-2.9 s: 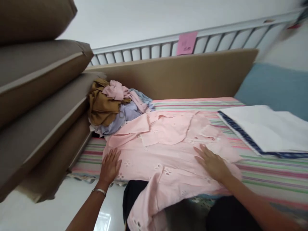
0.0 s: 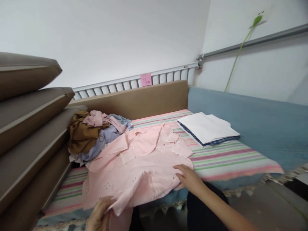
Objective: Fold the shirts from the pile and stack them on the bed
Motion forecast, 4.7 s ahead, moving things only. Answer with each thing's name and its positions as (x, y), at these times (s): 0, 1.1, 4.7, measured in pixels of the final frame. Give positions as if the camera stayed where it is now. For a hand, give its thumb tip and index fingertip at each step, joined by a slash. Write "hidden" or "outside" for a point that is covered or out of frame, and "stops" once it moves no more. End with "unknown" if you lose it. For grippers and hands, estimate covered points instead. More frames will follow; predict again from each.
pink eyelet-embroidered shirt: (140, 164) (146, 153) (145, 153)
left hand: (111, 209)/(115, 204) (112, 132)/(110, 134) (99, 141)/(98, 145)
right hand: (178, 173)/(172, 167) (154, 158)/(152, 159) (152, 158)/(152, 162)

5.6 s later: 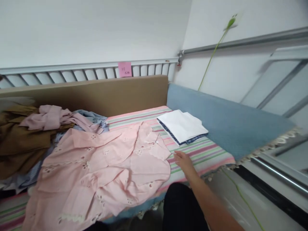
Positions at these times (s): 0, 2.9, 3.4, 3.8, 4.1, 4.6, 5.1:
pink eyelet-embroidered shirt: (108, 168) (107, 172) (116, 172) (118, 169) (122, 168) (114, 171) (111, 170)
right hand: (171, 153)/(170, 152) (166, 174)/(169, 178) unknown

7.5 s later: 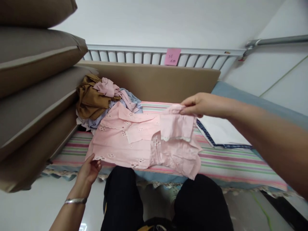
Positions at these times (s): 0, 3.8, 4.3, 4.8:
pink eyelet-embroidered shirt: (142, 141) (148, 130) (147, 138) (146, 138)
left hand: (97, 155)/(95, 157) (99, 146)/(96, 146) (96, 156)/(93, 157) (113, 153)/(112, 145)
right hand: (177, 111)/(179, 114) (193, 150)/(192, 153) unknown

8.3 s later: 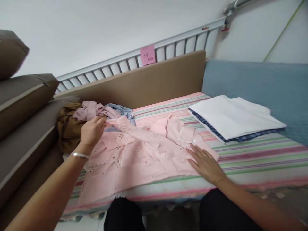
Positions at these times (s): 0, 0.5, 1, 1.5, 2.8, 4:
pink eyelet-embroidered shirt: (144, 154) (143, 155) (142, 155) (139, 157) (135, 157) (142, 155)
left hand: (106, 123)/(107, 121) (87, 179)/(90, 175) (92, 191)/(97, 189) (98, 189)/(102, 185) (172, 180)/(173, 170) unknown
right hand: (190, 160)/(186, 149) (192, 160)/(187, 150) (194, 162)/(186, 153) (191, 164)/(182, 163) (164, 151)/(156, 147) (150, 96)/(150, 96)

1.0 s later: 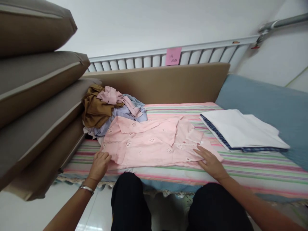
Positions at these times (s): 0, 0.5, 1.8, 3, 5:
pink eyelet-embroidered shirt: (154, 142) (152, 144) (147, 143) (150, 144) (150, 143)
left hand: (109, 160)/(112, 160) (113, 160)/(115, 159) (180, 166)/(182, 159) unknown
right hand: (199, 158)/(194, 150) (197, 159)/(189, 156) (175, 143)/(167, 139) (170, 94)/(169, 94) (172, 107)/(171, 109)

